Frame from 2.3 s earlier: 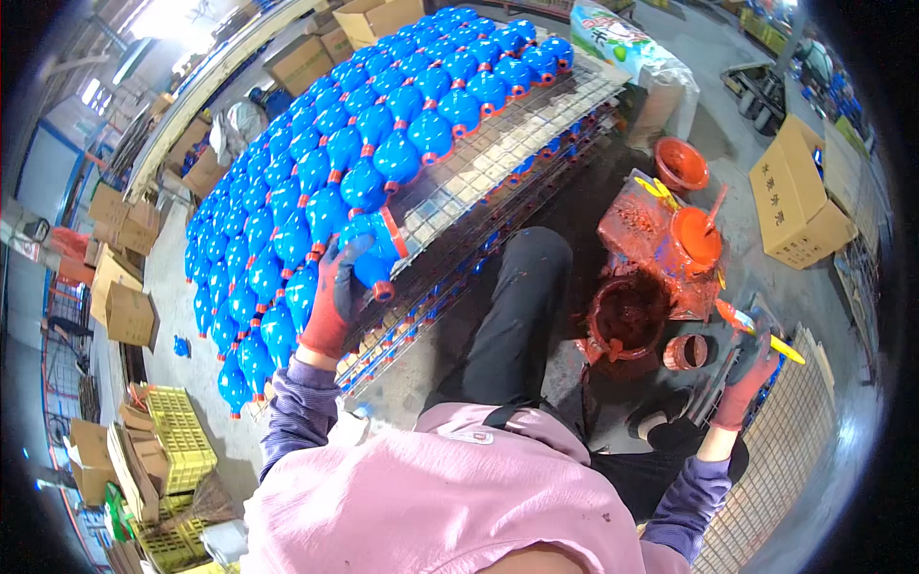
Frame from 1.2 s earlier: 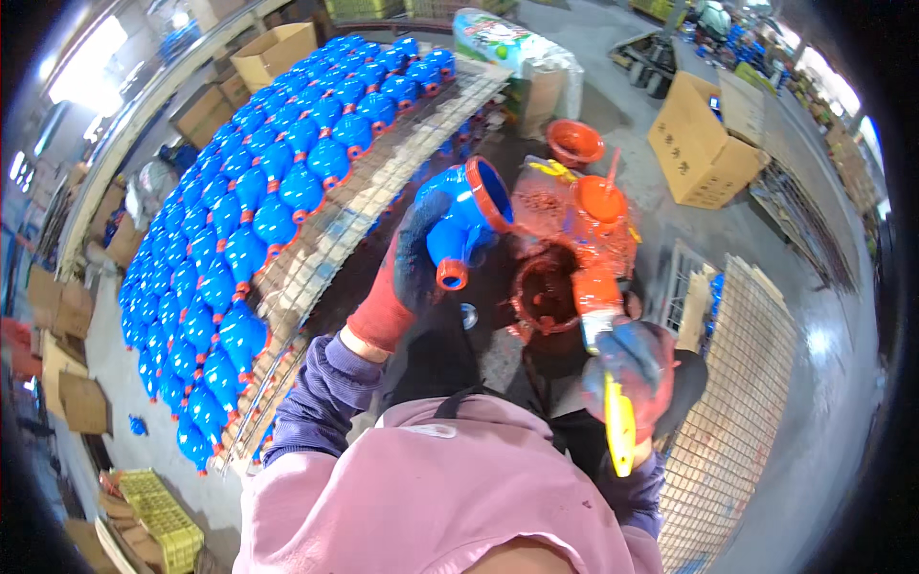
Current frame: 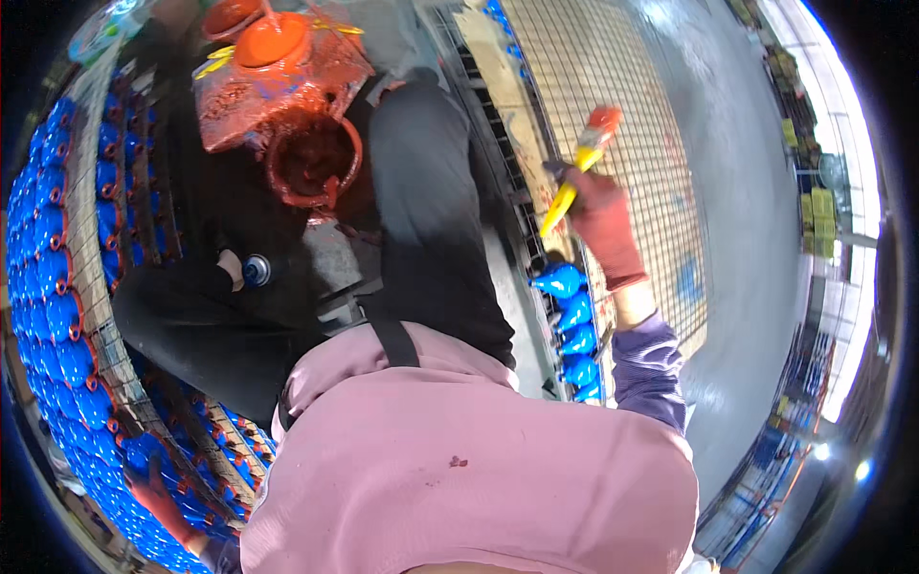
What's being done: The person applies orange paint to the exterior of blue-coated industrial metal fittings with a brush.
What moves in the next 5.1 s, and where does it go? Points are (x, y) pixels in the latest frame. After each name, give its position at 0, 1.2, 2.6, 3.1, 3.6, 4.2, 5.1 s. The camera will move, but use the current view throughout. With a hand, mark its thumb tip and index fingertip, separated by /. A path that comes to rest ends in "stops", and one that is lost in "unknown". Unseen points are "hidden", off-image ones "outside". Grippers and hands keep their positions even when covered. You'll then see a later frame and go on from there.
blue metal fitting: (559, 281) (539, 214) (119, 102) (88, 135) (85, 135) (101, 117) (88, 120)
yellow-handled paintbrush: (580, 168) (725, 138) (318, 105) (288, 285) (224, 123) hidden (121, 24)
blue spray paint can: (256, 270) (256, 270) (256, 270) (224, 247) (171, 203) (33, 179) (38, 205)
left hand: (148, 459)/(123, 453) (439, 121)/(465, 98) (72, 138)/(114, 71) (84, 178)/(65, 154) (119, 134)/(62, 150) (69, 147)/(96, 95) (62, 155)/(85, 98)
right hand: (570, 194)/(560, 172) (721, 230)/(698, 127) (317, 113)/(291, 99) (295, 281)/(268, 263) (226, 211)/(192, 156) unknown

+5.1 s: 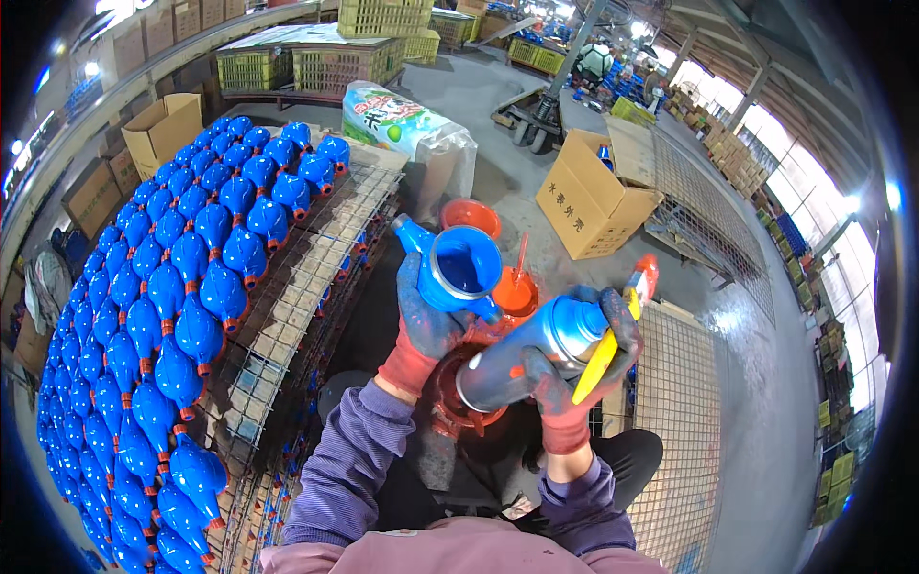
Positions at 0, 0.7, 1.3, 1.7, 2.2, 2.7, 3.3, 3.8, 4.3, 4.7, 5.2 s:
blue metal fitting: (457, 268) (463, 278) (466, 281) (450, 277) (443, 288) (459, 268) (456, 262) (449, 257) (489, 287) (532, 339) (564, 388)
yellow-handled paintbrush: (617, 330) (563, 311) (569, 316) (523, 360) (427, 435) (503, 378) (537, 299) (533, 310) (599, 302) (621, 308) (607, 308)
blue spray paint can: (528, 354) (514, 371) (521, 368) (492, 398) (413, 438) (423, 436) stops
left hand: (413, 257)/(460, 247) (426, 262)/(471, 254) (441, 285)/(468, 258) (463, 313)/(425, 248) (421, 286)/(452, 252) (407, 254)/(458, 247) (417, 251)/(453, 247) (415, 250)/(442, 251) (499, 307)/(485, 287) (539, 383)/(523, 306) (550, 398)/(568, 362)
right hand: (513, 351)/(606, 309) (494, 344)/(537, 305) (499, 344)/(542, 303) (478, 389)/(505, 343) (419, 447)/(416, 427) (499, 382)/(496, 356) (533, 299)/(533, 298) (534, 313)/(538, 303) (622, 301)/(603, 293) (620, 307)/(609, 300) (600, 307)/(599, 312)

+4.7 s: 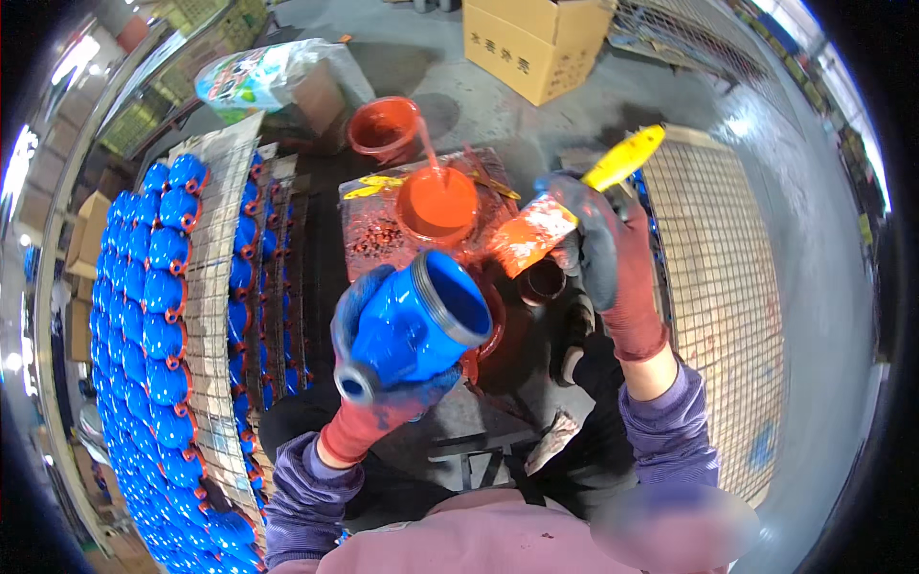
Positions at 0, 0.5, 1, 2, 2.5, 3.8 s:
blue metal fitting: (416, 321) (492, 384) (459, 336) (400, 301) (375, 319) (442, 319)
yellow-handled paintbrush: (574, 198) (544, 211) (595, 351) (517, 350) (548, 225) (536, 306)
left hand: (459, 374)/(376, 282) (480, 395)/(480, 350) (477, 383)/(431, 298) (326, 295)/(410, 273) (335, 313)/(433, 307) (461, 361)/(425, 293)
right hand: (570, 198)/(550, 189) (523, 221)/(534, 221) (527, 334)/(540, 305) (495, 422)/(492, 346) (576, 228)/(538, 207) (502, 317)/(499, 287)

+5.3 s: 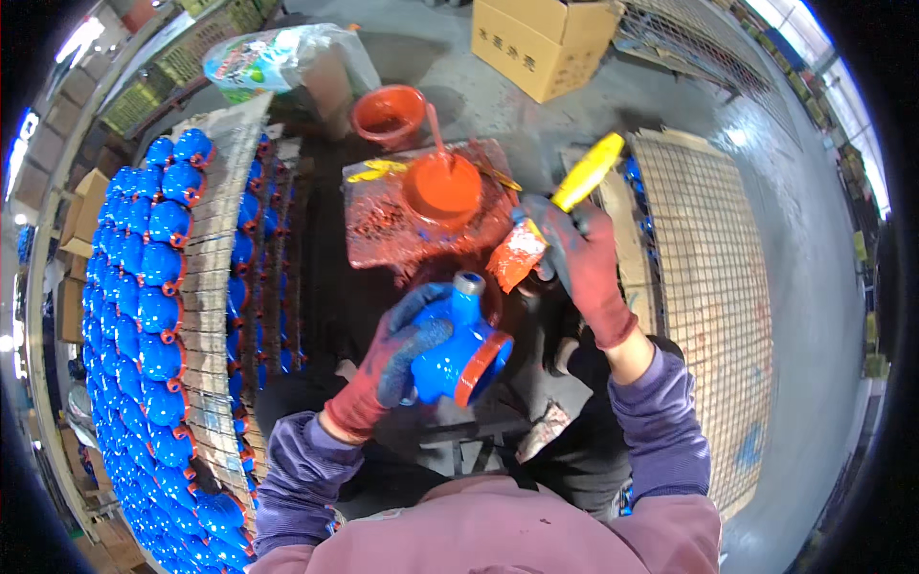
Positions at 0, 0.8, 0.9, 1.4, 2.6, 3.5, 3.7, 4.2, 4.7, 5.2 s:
blue metal fitting: (459, 349) (459, 325) (454, 318) (441, 320) (446, 364) (394, 281) (383, 272) (312, 262) (203, 417) (210, 479)
yellow-handled paintbrush: (553, 211) (504, 250) (517, 283) (536, 265) (550, 273) (538, 282) (518, 301) (556, 305) (590, 339) (681, 268)
left hand: (440, 326)/(459, 294) (474, 348)/(456, 289) (473, 343)/(451, 284) (435, 295)/(436, 274) (405, 319)/(474, 297) (326, 264)/(362, 241) (329, 254)/(347, 232) (259, 262)/(291, 217) (211, 422)/(195, 393) (232, 475)/(184, 453)
right hand: (535, 208)/(526, 207) (481, 282)/(486, 265) (486, 298)/(489, 280) (516, 273)/(526, 235) (544, 274)/(535, 242) (526, 280)/(532, 261) (509, 297)/(519, 280) (582, 304)/(554, 276) (592, 340)/(579, 312) (686, 277)/(680, 247)

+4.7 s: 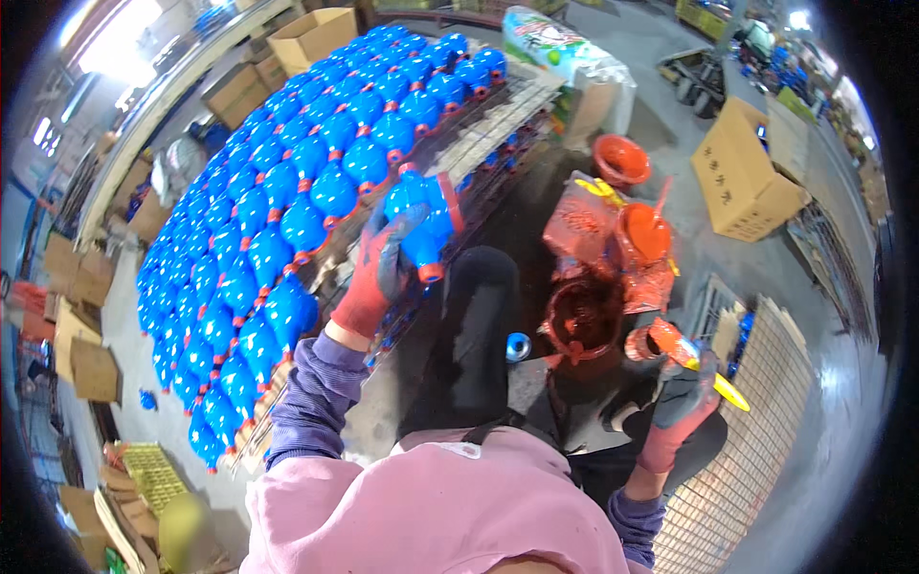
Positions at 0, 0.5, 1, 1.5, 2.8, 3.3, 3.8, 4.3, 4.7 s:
blue metal fitting: (424, 218) (326, 275) (332, 268) stops
blue metal fitting: hidden hidden (626, 538) (603, 556) (703, 384) (631, 197) (558, 167) (581, 164) (631, 187)
yellow-handled paintbrush: (696, 363) (757, 363) (752, 464) (584, 543) (772, 390) (703, 302) (661, 245) (655, 255) (714, 264)
left hand: (422, 228)/(415, 202) (344, 290)/(317, 241) (297, 255)/(289, 219) (483, 269)/(494, 226) (676, 319)/(695, 348) (585, 166)/(617, 180) (507, 152)/(544, 156) (540, 148)/(576, 158) (626, 228)/(619, 193)
right hand: (700, 361)/(698, 344) (758, 367)/(762, 351) (740, 460)/(759, 439) (573, 549)/(580, 545) (755, 388)/(768, 364) (690, 306)/(694, 283) (650, 245)/(658, 243) (650, 257)/(658, 250) (720, 264)/(713, 254)

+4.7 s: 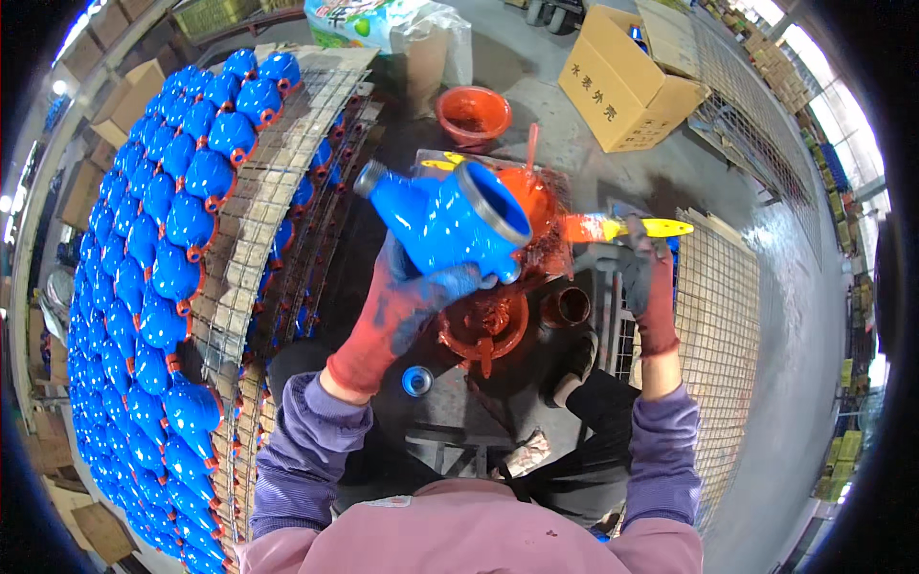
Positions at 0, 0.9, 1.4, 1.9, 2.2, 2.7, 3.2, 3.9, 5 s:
blue metal fitting: (452, 224) (553, 369) (539, 286) (516, 269) (513, 279) (531, 294) (546, 349) (545, 326) (519, 313)
yellow-handled paintbrush: (622, 228) (682, 278) (640, 361) (622, 354) (640, 317) (652, 272) (610, 261) (644, 292) (637, 259)
left hand: (470, 276)/(454, 203) (541, 392)/(568, 327) (545, 351)/(516, 247) (457, 256)/(512, 263) (441, 243)/(545, 269) (506, 304)/(512, 266) (519, 378)/(549, 313) (527, 331)/(532, 297) (483, 283)/(513, 270)
right hand: (631, 229)/(618, 212) (666, 276)/(657, 259) (605, 377)/(635, 346) (600, 375)/(610, 342) (628, 329)/(651, 295) (662, 261)/(638, 244) (594, 266)/(602, 283) (635, 286)/(643, 265) (632, 248)/(622, 242)

